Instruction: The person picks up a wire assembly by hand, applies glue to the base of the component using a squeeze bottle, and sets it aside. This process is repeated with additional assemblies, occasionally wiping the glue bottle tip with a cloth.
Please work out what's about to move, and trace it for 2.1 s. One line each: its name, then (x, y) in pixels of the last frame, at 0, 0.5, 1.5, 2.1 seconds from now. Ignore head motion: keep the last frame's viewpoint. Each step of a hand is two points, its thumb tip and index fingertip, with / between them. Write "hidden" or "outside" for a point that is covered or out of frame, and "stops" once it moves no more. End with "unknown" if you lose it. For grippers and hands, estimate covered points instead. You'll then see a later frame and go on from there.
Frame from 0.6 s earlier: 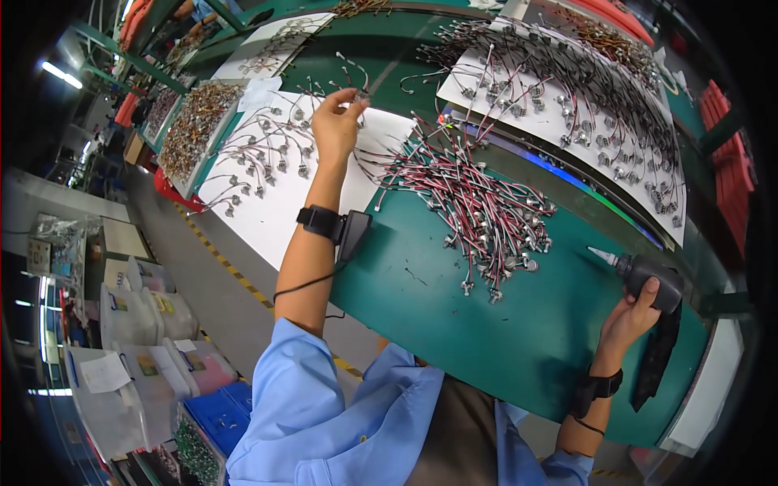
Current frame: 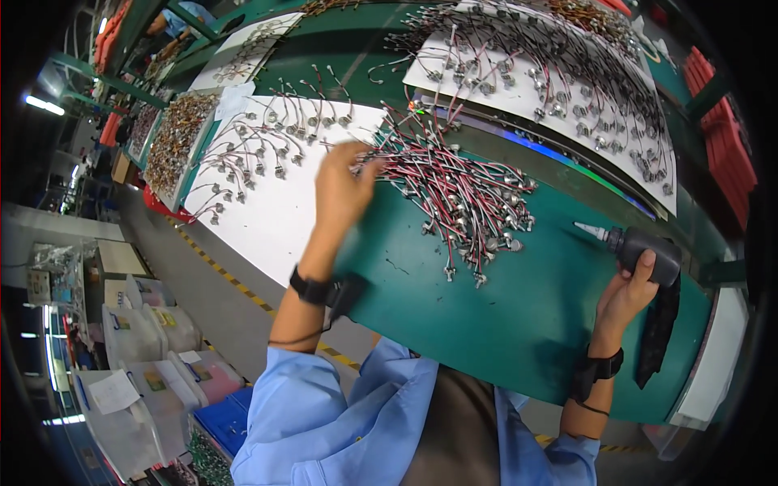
pile of red, black and white wire assemblies: (452, 192) (448, 185) (465, 209) (465, 222)
left hand: (379, 164)/(367, 149) (480, 219)/(433, 168) (519, 243)/(487, 202) (459, 117)/(435, 111)
right hand: (655, 252)/(648, 244) (673, 250)/(661, 245) stops

